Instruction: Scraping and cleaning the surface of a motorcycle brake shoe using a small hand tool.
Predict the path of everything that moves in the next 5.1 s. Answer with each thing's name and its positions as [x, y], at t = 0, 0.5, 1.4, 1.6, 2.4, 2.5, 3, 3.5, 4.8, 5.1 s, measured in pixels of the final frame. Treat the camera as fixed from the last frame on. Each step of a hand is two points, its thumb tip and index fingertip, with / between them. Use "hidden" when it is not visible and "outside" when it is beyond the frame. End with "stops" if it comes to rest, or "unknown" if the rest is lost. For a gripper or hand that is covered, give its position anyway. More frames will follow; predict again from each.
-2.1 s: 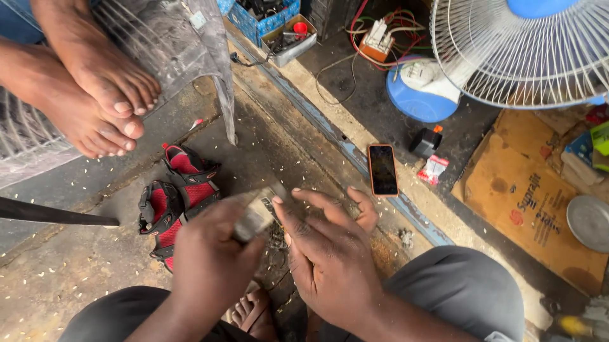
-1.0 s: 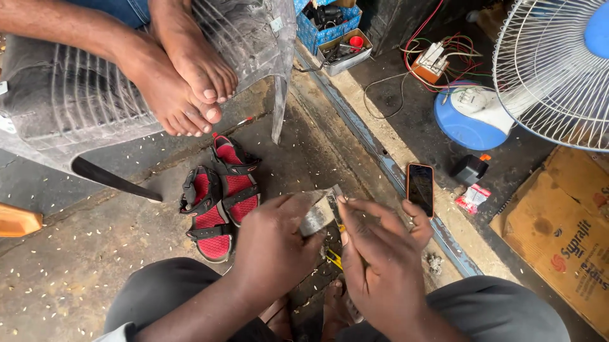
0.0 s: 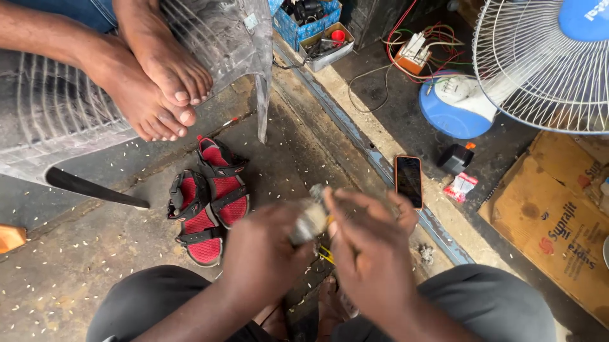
motorcycle brake shoe: [309, 221] [320, 233] [310, 229] [310, 234] [302, 227] [301, 221] [311, 230] [309, 220] [293, 210] [289, 209]
yellow-handled scraper with flat metal blade: [327, 211] [335, 202] [328, 208] [332, 205] [324, 212] [325, 214] [329, 204] [327, 213] [317, 217] [315, 220]
left hand: [307, 243]/[303, 212] [315, 251]/[316, 219] [304, 247]/[303, 219] [307, 254]/[296, 228] [304, 247]/[299, 214] [299, 244]/[299, 213] [303, 248]/[298, 218] [308, 245]/[304, 213] [298, 237]/[295, 205] [298, 234]/[293, 211]

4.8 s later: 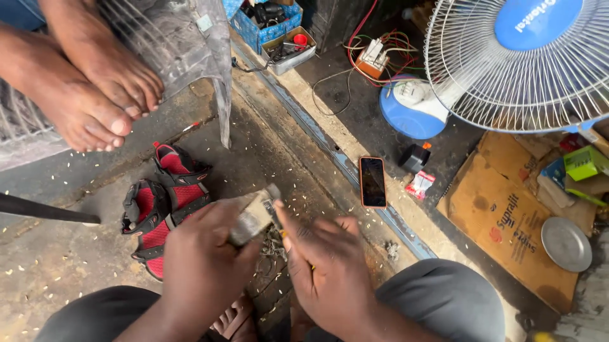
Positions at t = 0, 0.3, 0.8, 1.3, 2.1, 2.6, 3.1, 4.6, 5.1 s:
motorcycle brake shoe: [254, 216] [250, 215] [263, 226] [271, 233] [279, 245] [264, 220] [259, 215] [254, 207] [250, 205]
yellow-handled scraper with flat metal blade: [277, 221] [275, 225] [285, 217] [291, 204] [286, 215] [285, 225] [282, 221] [275, 211] [274, 210]
left hand: [261, 243]/[256, 210] [261, 240]/[254, 216] [265, 246]/[259, 211] [269, 254]/[268, 214] [278, 258]/[275, 230] [268, 247]/[262, 220] [266, 240]/[258, 210] [263, 239]/[250, 206] [258, 234]/[253, 213]
right hand: [292, 238]/[284, 197] [290, 238]/[283, 199] [290, 234]/[282, 194] [294, 228]/[284, 191] [293, 238]/[284, 198] [294, 235]/[286, 197] [297, 235]/[289, 197] [315, 244]/[288, 202] [317, 247]/[287, 200]

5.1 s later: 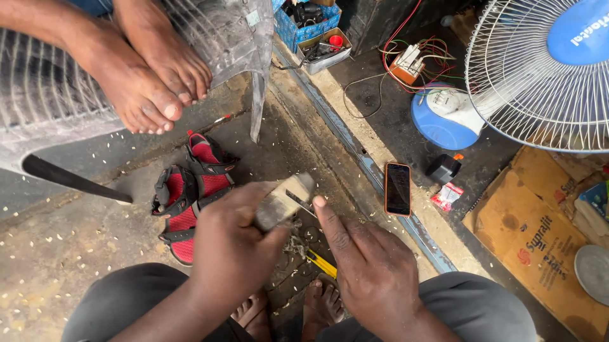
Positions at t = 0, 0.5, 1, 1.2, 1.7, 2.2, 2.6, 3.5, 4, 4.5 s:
motorcycle brake shoe: [284, 201] [291, 213] [296, 223] [301, 229] [294, 217] [301, 227] [287, 206] [271, 202] [282, 218] [270, 215]
yellow-handled scraper with flat metal blade: [308, 208] [308, 207] [309, 204] [312, 204] [308, 208] [306, 208] [304, 211] [307, 213] [298, 214] [461, 143]
left hand: [289, 231]/[286, 210] [288, 239]/[283, 211] [294, 243]/[291, 215] [296, 246]/[297, 206] [291, 235]/[291, 202] [293, 241]/[291, 209] [287, 233]/[285, 205] [278, 232]/[277, 201] [280, 241]/[276, 211] [264, 241]/[267, 200]
right hand: [346, 250]/[324, 200] [345, 250]/[323, 200] [347, 248]/[325, 198] [350, 246]/[329, 193] [342, 250]/[323, 200] [341, 251]/[323, 201] [340, 255]/[319, 203] [341, 254]/[325, 200] [329, 264]/[316, 208] [449, 158]/[443, 146]

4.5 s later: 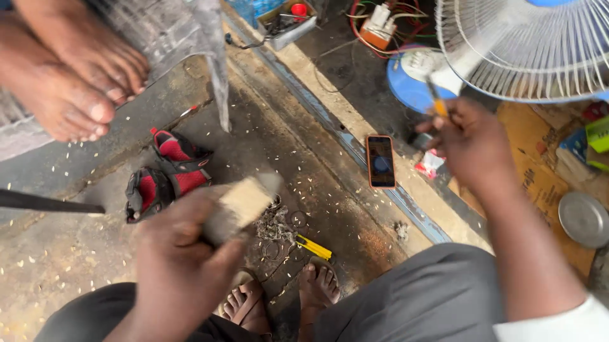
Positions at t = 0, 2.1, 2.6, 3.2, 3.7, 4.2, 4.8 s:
motorcycle brake shoe: [242, 206] hidden hidden [262, 255] [254, 202] [243, 195] [245, 201]
yellow-handled scraper with flat metal blade: [441, 107] [396, 159] [396, 162] [444, 152] [387, 165] [267, 193] [266, 183]
right hand: [429, 125]/[423, 114] [406, 165]/[390, 144] [406, 163]/[389, 144] [423, 153]/[435, 142] [310, 222]/[298, 185] [295, 235]/[277, 193] [302, 236]/[283, 186]

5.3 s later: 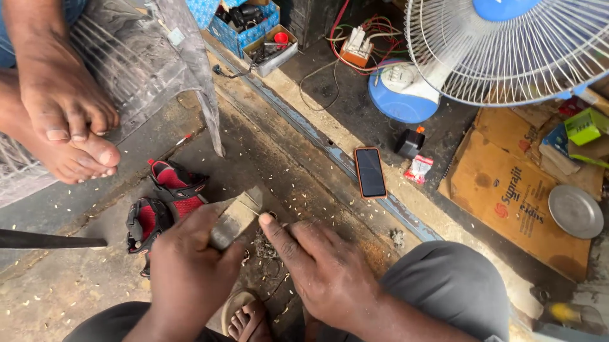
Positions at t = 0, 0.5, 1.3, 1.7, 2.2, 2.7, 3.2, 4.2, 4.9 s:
motorcycle brake shoe: [235, 219] [239, 216] [240, 216] [256, 234] [262, 238] [252, 225] [240, 217] [271, 236] [261, 226]
yellow-handled scraper with flat metal blade: [255, 212] [257, 211] [260, 223] [261, 215] [263, 212] [265, 210] [262, 216] [285, 217] [278, 238]
left hand: [248, 240]/[243, 212] [246, 242]/[238, 218] [248, 239]/[242, 219] [253, 250]/[243, 226] [260, 252]/[253, 227] [255, 245]/[252, 219] [249, 239]/[245, 224] [269, 250]/[264, 224] [265, 254]/[255, 227]
right hand: [294, 258]/[270, 212] [294, 259]/[269, 214] [297, 261]/[271, 222] [296, 261]/[272, 220] [300, 256]/[273, 217] [301, 252]/[276, 216] [299, 254]/[273, 215] [296, 240]/[285, 205] [287, 253]/[277, 215]

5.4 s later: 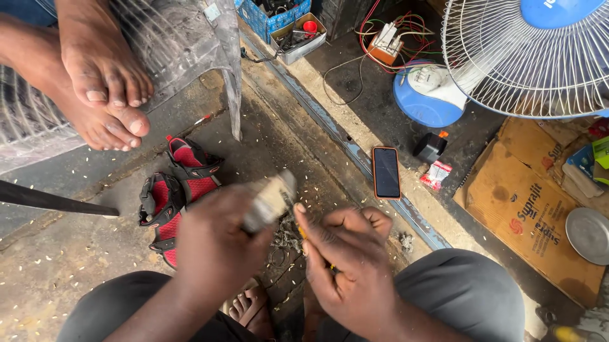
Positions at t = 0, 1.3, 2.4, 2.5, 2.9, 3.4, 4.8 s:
motorcycle brake shoe: [269, 201] [290, 232] [271, 215] [270, 222] [262, 239] [268, 254] [260, 255]
yellow-handled scraper with flat metal blade: [299, 224] [304, 217] [487, 136] [466, 150] [404, 191] [398, 185] [400, 186]
left hand: [274, 227]/[269, 199] [282, 244]/[282, 217] [270, 244]/[271, 199] [268, 250]/[268, 207] [252, 265]/[257, 218] [236, 280]/[242, 229] [244, 279]/[249, 233]
right hand: [305, 242]/[299, 202] [308, 239]/[300, 202] [478, 139]/[485, 121] [467, 159]/[463, 155] [389, 200]/[401, 195] [382, 192]/[399, 191] [381, 190]/[397, 194]

